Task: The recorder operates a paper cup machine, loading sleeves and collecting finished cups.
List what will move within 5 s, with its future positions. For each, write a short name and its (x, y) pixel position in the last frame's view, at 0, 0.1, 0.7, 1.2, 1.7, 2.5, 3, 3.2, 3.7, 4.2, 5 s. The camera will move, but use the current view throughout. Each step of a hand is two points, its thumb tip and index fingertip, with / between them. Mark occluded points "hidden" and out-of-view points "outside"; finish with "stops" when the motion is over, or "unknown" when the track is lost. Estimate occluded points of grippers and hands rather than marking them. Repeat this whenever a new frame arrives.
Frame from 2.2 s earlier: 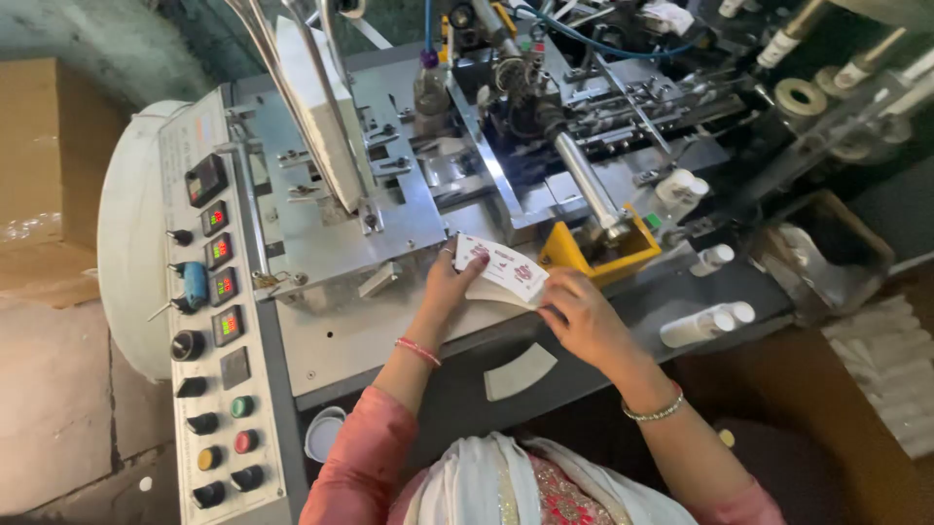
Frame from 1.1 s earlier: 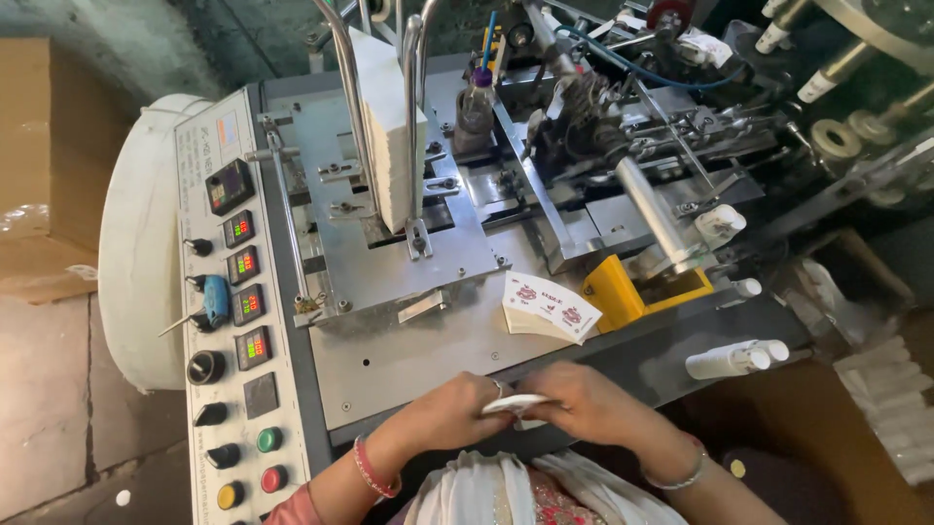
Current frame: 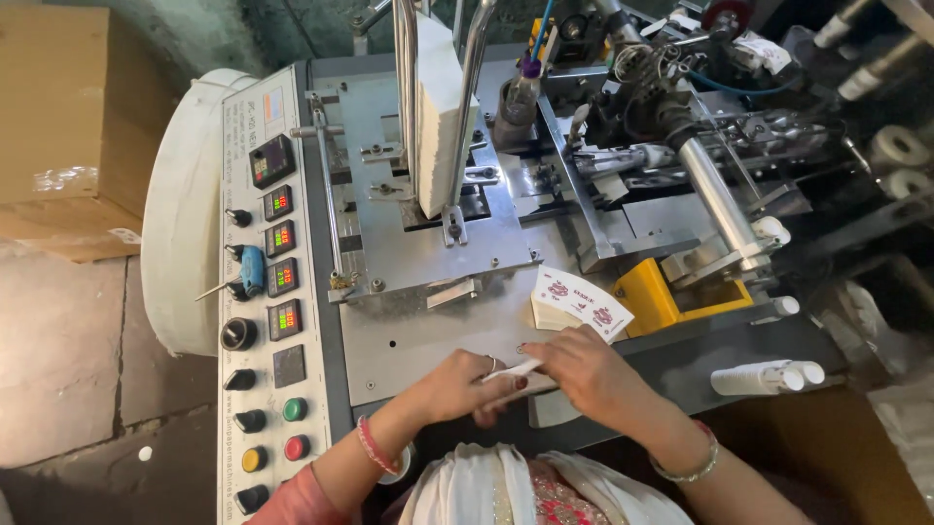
stack of printed paper cup sleeves: (517, 375) (518, 376) (482, 349) (482, 349) (482, 349) (478, 363) (485, 358) stops
stack of printed paper cup sleeves: hidden hidden (552, 341) (520, 417) (512, 406) (482, 354) hidden hidden hidden hidden hidden
stack of printed paper cup sleeves: hidden hidden hidden hidden hidden hidden (575, 294) (585, 292) (511, 416) (511, 413) (481, 361)
left hand: (511, 387)/(503, 393) (503, 367)/(501, 362) (510, 364)/(511, 369) (520, 438)/(509, 428) (517, 428)/(510, 398) (486, 376)/(465, 335) (478, 360)/(459, 343) (491, 355)/(482, 354) (510, 434)/(520, 422) (513, 441)/(503, 406) (487, 381)/(477, 348)
right hand: (540, 376)/(525, 350) (552, 358)/(542, 342) (578, 369)/(578, 349) (553, 419)/(532, 401) (508, 384)/(527, 377) (492, 358)/(491, 340) (584, 318)/(595, 300) (596, 326)/(611, 310) (533, 426)/(531, 414) (520, 447)/(514, 404) (497, 368)/(495, 352)

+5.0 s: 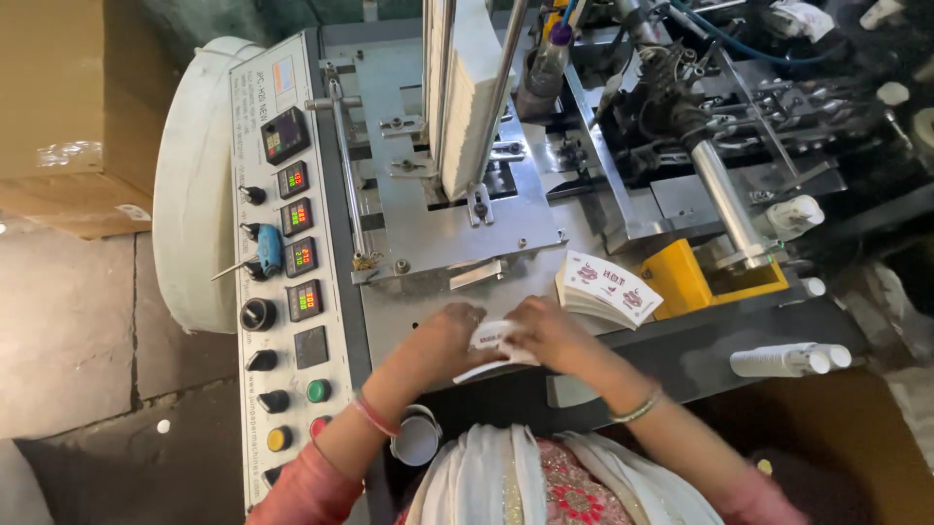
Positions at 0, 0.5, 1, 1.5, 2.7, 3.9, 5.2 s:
stack of printed paper cup sleeves: (489, 365) (503, 340) (482, 333) (482, 333) (496, 346) (487, 330) (487, 330)
stack of printed paper cup sleeves: hidden (592, 280) (544, 361) (539, 419) (498, 332) hidden hidden
stack of printed paper cup sleeves: hidden hidden hidden hidden hidden (536, 381) (509, 358)
left hand: (501, 357)/(489, 324) (496, 353)/(481, 315) (541, 379)/(547, 376) (541, 439)/(525, 425) (505, 356)/(488, 320) (531, 405)/(529, 402) (507, 378)/(502, 352)
right hand: (510, 343)/(508, 327) (603, 306)/(615, 288) (581, 397)/(580, 385) (562, 424)/(563, 415) (512, 333)/(509, 314) (570, 404)/(575, 385) (511, 346)/(533, 342)

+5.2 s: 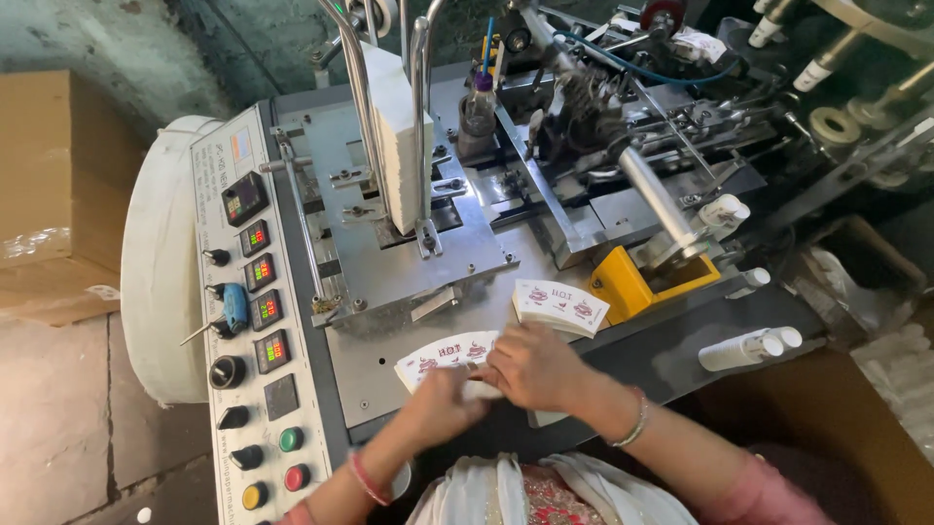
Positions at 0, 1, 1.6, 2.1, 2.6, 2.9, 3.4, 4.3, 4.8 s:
stack of printed paper cup sleeves: (447, 357) (478, 381) (475, 364) (475, 360) (434, 329) (430, 307) outside hidden hidden
left hand: (483, 409)/(477, 383) (458, 392)/(466, 349) (473, 399)/(464, 351) (439, 380)/(449, 346) (444, 295)/(408, 241) (434, 293)/(395, 238) (399, 334)/(401, 334) (425, 329)/(424, 329) (346, 71)/(361, 80)
right hand: (479, 375)/(501, 369) (497, 400)/(482, 355) (484, 414)/(477, 315) (502, 386)/(495, 341) (435, 344)/(427, 323) (445, 332)/(439, 314) outside (555, 336)/(542, 303) (547, 320)/(548, 299)

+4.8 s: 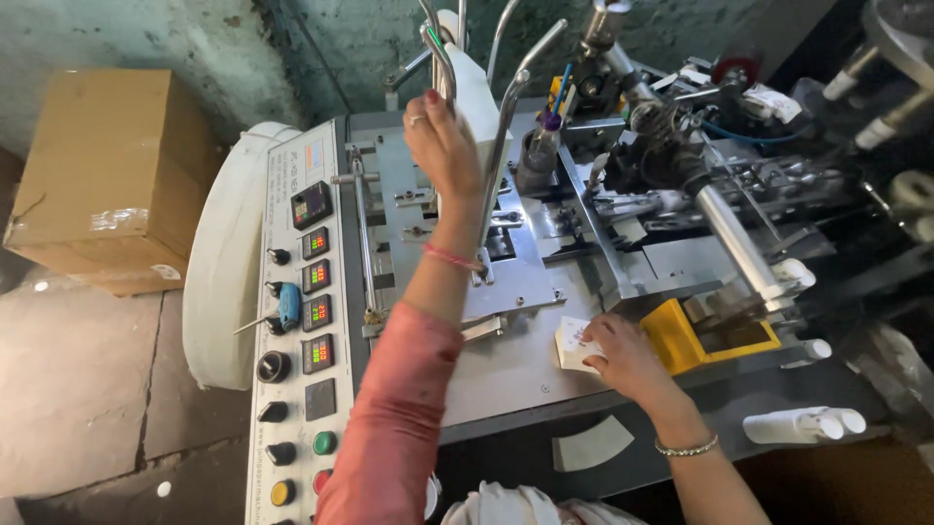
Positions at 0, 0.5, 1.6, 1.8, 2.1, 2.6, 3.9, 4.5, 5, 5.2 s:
stack of printed paper cup sleeves: hidden (592, 343) (545, 463) (545, 458) (526, 459) (535, 412) (499, 399) stops
stack of printed paper cup sleeves: hidden hidden hidden hidden hidden hidden (534, 461) (519, 442) (501, 379) (509, 385)
left hand: (426, 100)/(439, 108) (425, 168)/(431, 180) (545, 481)/(532, 455) (540, 472)/(527, 442) (520, 472)/(511, 455) (515, 401)/(514, 388) (544, 497)/(526, 474) (522, 460)/(521, 432) (513, 394)/(493, 362) (504, 417)/(488, 371)
right hand: (586, 360)/(589, 339) (593, 367)/(603, 348) (562, 477)/(549, 452) (536, 455)/(546, 435) (519, 430)/(540, 441) (563, 387)/(564, 370) (566, 478)/(556, 464) (515, 418)/(530, 422) (513, 374)/(508, 362) (527, 376)/(525, 364)

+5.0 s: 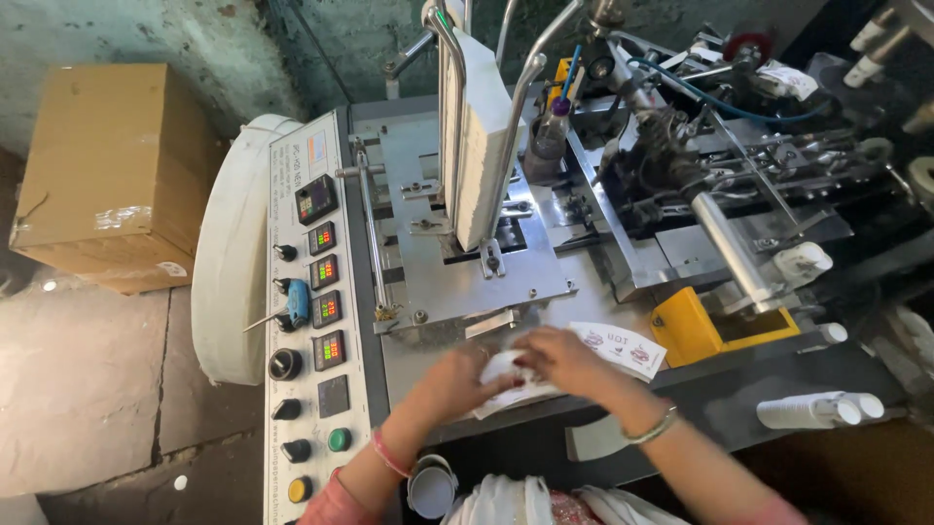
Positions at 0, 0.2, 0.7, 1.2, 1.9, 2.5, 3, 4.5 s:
stack of printed paper cup sleeves: (511, 397) (511, 397) (515, 377) (520, 382) (520, 382) (520, 382) (537, 368) (520, 373)
stack of printed paper cup sleeves: hidden hidden (607, 335) (564, 430) (545, 429) (518, 372) hidden hidden
left hand: (517, 383)/(497, 351) (509, 405)/(491, 360) (520, 379)/(494, 357) (543, 452)/(535, 437) (551, 453)/(534, 427) (520, 384)/(519, 386) (510, 398)/(485, 353) (531, 391)/(519, 395)
right hand: (517, 363)/(512, 351) (530, 365)/(528, 353) (612, 363)/(616, 338) (579, 447)/(575, 416) (542, 409)/(560, 403) (541, 378)/(534, 351) (567, 356)/(572, 349) (597, 362)/(610, 341)

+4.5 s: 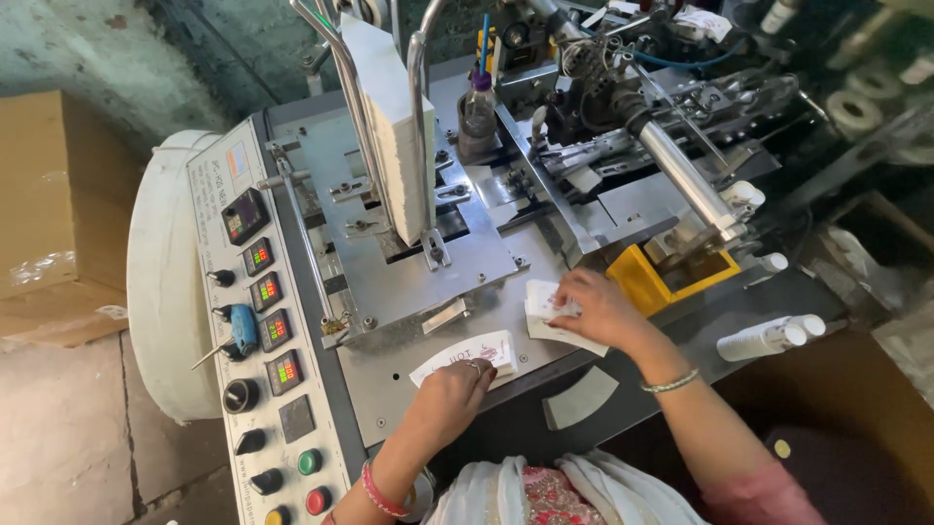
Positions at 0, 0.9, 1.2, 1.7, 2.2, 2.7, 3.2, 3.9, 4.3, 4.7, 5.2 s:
stack of printed paper cup sleeves: (562, 327) (562, 327) (562, 327) (562, 327) (562, 327) (543, 337) (505, 415) (501, 426) (464, 385) (456, 354) hidden
stack of printed paper cup sleeves: (467, 359) (467, 359) (467, 359) (467, 359) (467, 359) (472, 345) (462, 350) (462, 350) (462, 350) (486, 372) (490, 354)
stack of printed paper cup sleeves: (550, 299) (522, 432) (521, 421) (506, 422) (461, 352) hidden hidden hidden hidden hidden hidden
left hand: (492, 374)/(482, 380) (527, 453)/(518, 441) (526, 444)/(514, 411) (510, 440)/(500, 424) (456, 367)/(446, 339) (462, 375)/(458, 366) (519, 434)/(522, 437) (512, 444)/(503, 414) (496, 395)/(488, 391) (472, 376)/(444, 343) (459, 376)/(459, 337)
right hand: (556, 330)/(565, 308) (552, 432)/(544, 419) (545, 425)/(526, 399) (493, 399)/(523, 402) (465, 346)/(463, 328) (564, 380)/(550, 340) (544, 449)/(542, 434) (547, 442)/(511, 415) (527, 373)/(497, 353) (499, 372)/(494, 337) (517, 367)/(494, 326)

